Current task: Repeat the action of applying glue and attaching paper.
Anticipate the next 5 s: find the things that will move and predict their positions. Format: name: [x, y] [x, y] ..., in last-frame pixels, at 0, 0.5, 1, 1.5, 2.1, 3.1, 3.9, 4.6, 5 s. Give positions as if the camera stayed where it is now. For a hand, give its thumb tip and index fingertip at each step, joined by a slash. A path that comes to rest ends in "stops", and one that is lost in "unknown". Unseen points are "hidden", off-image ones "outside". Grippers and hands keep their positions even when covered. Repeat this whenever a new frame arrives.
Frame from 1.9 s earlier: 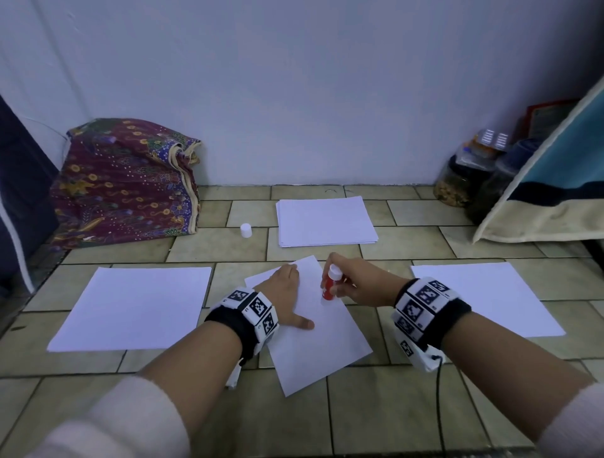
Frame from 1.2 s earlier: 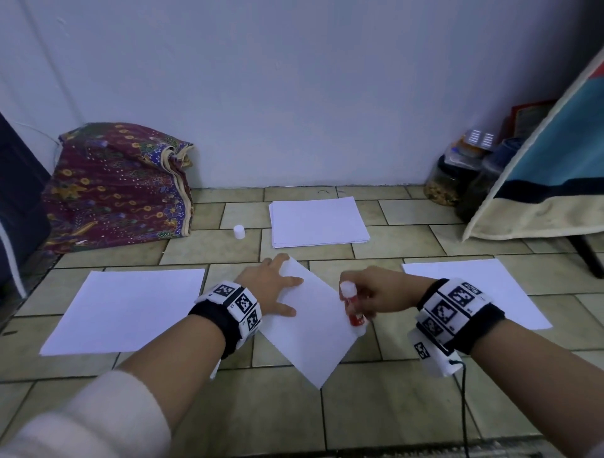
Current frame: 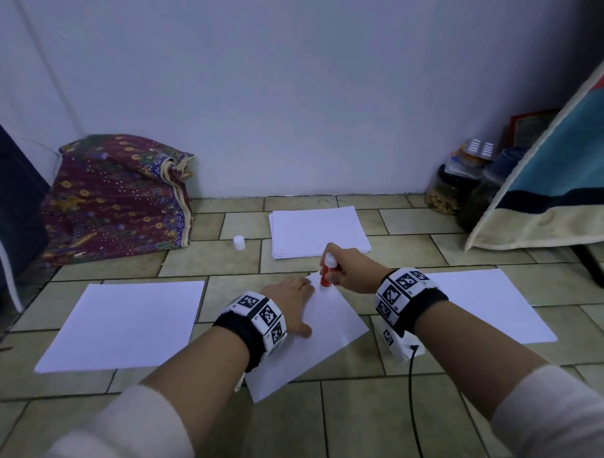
red and white glue stick: [327, 270] [358, 307] [350, 259] [305, 257] [338, 298] [315, 239] [249, 250] stops
white paper sheet: [294, 333] [294, 333] [288, 340] [310, 331] [310, 332] [317, 318] stops
left hand: [312, 329]/[313, 283] [306, 330]/[323, 292] [302, 327]/[315, 294] [301, 317]/[291, 282] [302, 318]/[292, 282] [291, 332]/[271, 286] [290, 325]/[271, 286] [284, 338]/[268, 286] [275, 340]/[268, 287]
right hand: [328, 274]/[325, 265] [355, 308]/[353, 298] [344, 258]/[351, 253] [306, 255]/[307, 248] [344, 296]/[338, 294] [315, 239]/[309, 240] [250, 257]/[261, 236] [438, 309]/[449, 279] [437, 327]/[450, 277]

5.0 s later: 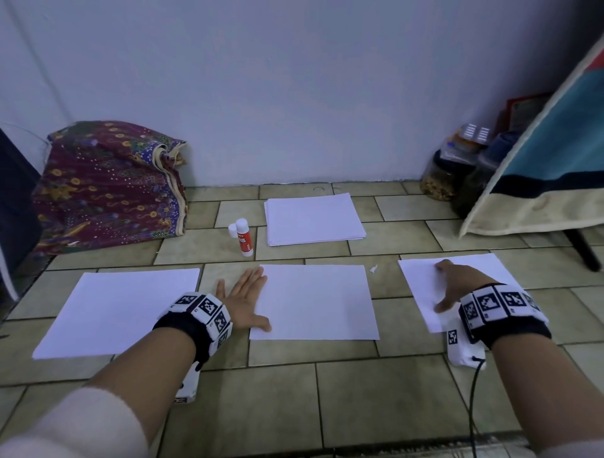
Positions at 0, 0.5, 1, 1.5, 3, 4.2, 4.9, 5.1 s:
white paper sheet: [470, 291] [466, 285] [394, 254] [313, 291] [315, 297] stops
left hand: [271, 325]/[264, 274] [274, 332]/[263, 275] [277, 335]/[266, 275] [274, 327]/[264, 273] [274, 330]/[264, 274] [274, 329]/[265, 275] [272, 336]/[259, 268] [274, 341]/[258, 269]
right hand: [430, 310]/[443, 262] [446, 274]/[451, 277] [374, 247]/[384, 243] [274, 279]/[293, 273] [280, 288]/[302, 272] [276, 294]/[290, 274] [277, 301]/[287, 281] [276, 301]/[286, 283]

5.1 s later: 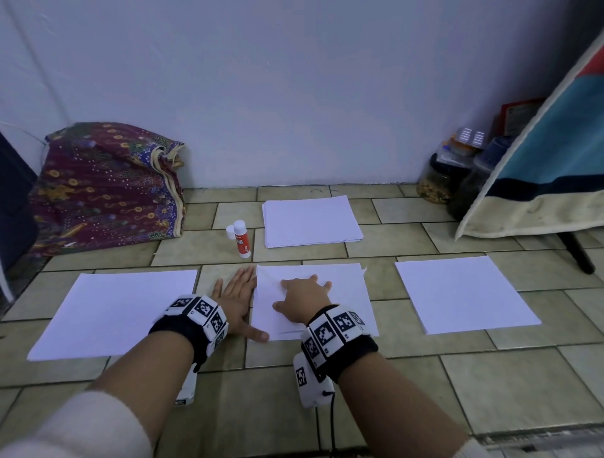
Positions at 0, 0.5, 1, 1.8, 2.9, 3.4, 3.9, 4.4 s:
white paper sheet: [313, 301] [314, 301] [313, 302] [313, 301] [313, 312] [302, 329] [310, 327] [306, 331]
left hand: [271, 342]/[256, 271] [269, 338]/[256, 269] [279, 315]/[255, 268] [266, 326]/[263, 273] [283, 304]/[268, 277] [282, 328]/[269, 278] [279, 329]/[265, 275] [263, 306]/[256, 291]
right hand: [273, 303]/[284, 285] [273, 304]/[283, 285] [282, 304]/[285, 285] [288, 308]/[288, 273] [330, 302]/[340, 275] [286, 308]/[283, 288] [300, 288]/[308, 270] [294, 295]/[293, 288]

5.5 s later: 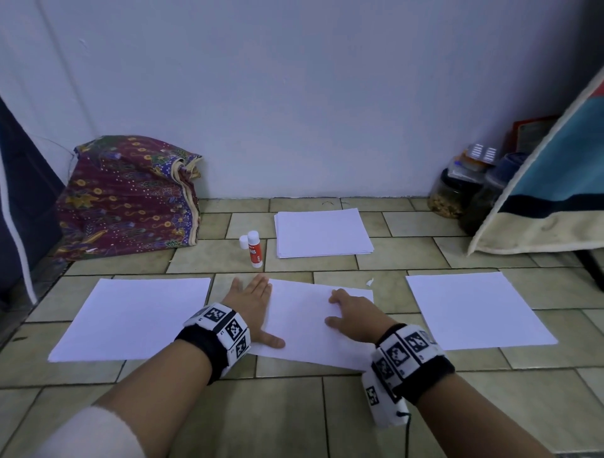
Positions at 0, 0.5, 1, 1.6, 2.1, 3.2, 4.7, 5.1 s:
white paper sheet: [313, 323] [316, 324] [308, 344] [317, 335] [323, 333] [314, 318] [322, 222] [322, 230]
left hand: [283, 342]/[268, 279] [290, 322]/[274, 281] [290, 343]/[280, 295] [293, 341]/[270, 282] [278, 308]/[267, 294] [278, 360]/[261, 283] [281, 343]/[260, 282] [279, 344]/[262, 282]
right hand: [326, 318]/[331, 300] [349, 331]/[358, 297] [298, 318]/[297, 300] [315, 303]/[321, 276] [299, 313]/[311, 292] [336, 334]/[346, 266] [359, 225]/[347, 218] [353, 237]/[349, 225]

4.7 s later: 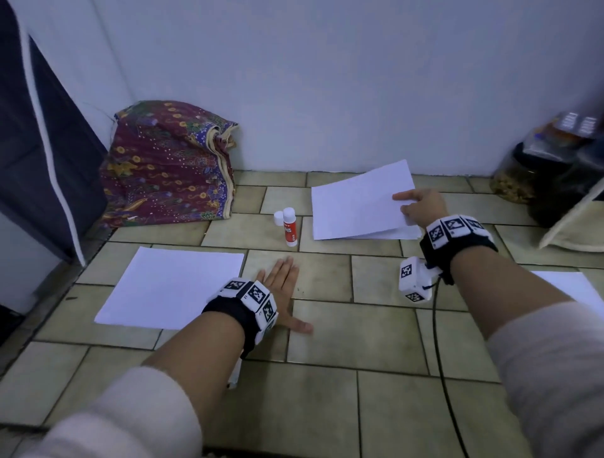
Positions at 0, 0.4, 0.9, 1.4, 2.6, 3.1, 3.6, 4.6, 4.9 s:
red and white glue stick: [291, 228] [291, 228] [291, 228] [291, 228] [291, 228] [291, 228] [291, 228] [312, 226] [365, 229]
white paper sheet: [172, 287] [172, 287] [172, 287] [172, 287] [168, 286] [298, 263] [313, 307] stops
left hand: [313, 328]/[294, 262] [311, 329]/[296, 262] [309, 329]/[295, 263] [311, 328]/[294, 261] [220, 295]/[193, 271] [298, 278]/[285, 273] [328, 339]/[318, 299] [312, 333]/[319, 275] [318, 336]/[316, 279]
right hand: [407, 207]/[393, 198] [398, 219]/[394, 205] [391, 217]/[429, 200] [384, 334]/[443, 279] [384, 345]/[441, 277] [386, 346]/[440, 278] [391, 335]/[439, 274] [310, 211]/[315, 219] [355, 236]/[366, 221]

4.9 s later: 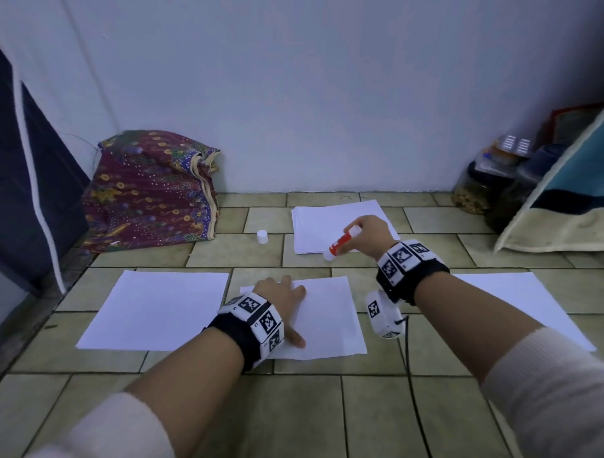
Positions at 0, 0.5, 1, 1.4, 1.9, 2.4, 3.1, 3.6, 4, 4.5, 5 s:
red and white glue stick: [342, 243] [351, 250] [333, 253] [343, 272] [371, 306] [369, 262] [321, 260] [363, 305] [384, 325] [374, 266] [341, 256]
white paper sheet: [300, 318] [302, 323] [303, 324] [305, 324] [303, 325] [329, 343] [315, 329] [316, 329] [317, 330] [312, 317] [306, 322]
left hand: [303, 346]/[299, 292] [322, 333]/[323, 280] [324, 329]/[321, 274] [324, 329]/[322, 273] [302, 319]/[330, 286] [326, 330]/[330, 286] [317, 342]/[304, 274] [315, 342]/[308, 275] [313, 335]/[328, 289] [326, 322]/[332, 288] [324, 317]/[317, 282]
right hand: [333, 249]/[343, 235] [348, 253]/[353, 246] [329, 260]/[331, 248] [343, 280]/[340, 272] [376, 310]/[365, 307] [367, 257]/[367, 256] [321, 266]/[321, 257] [365, 310]/[357, 305] [385, 333]/[378, 328] [370, 264]/[373, 260] [337, 261]/[340, 254]

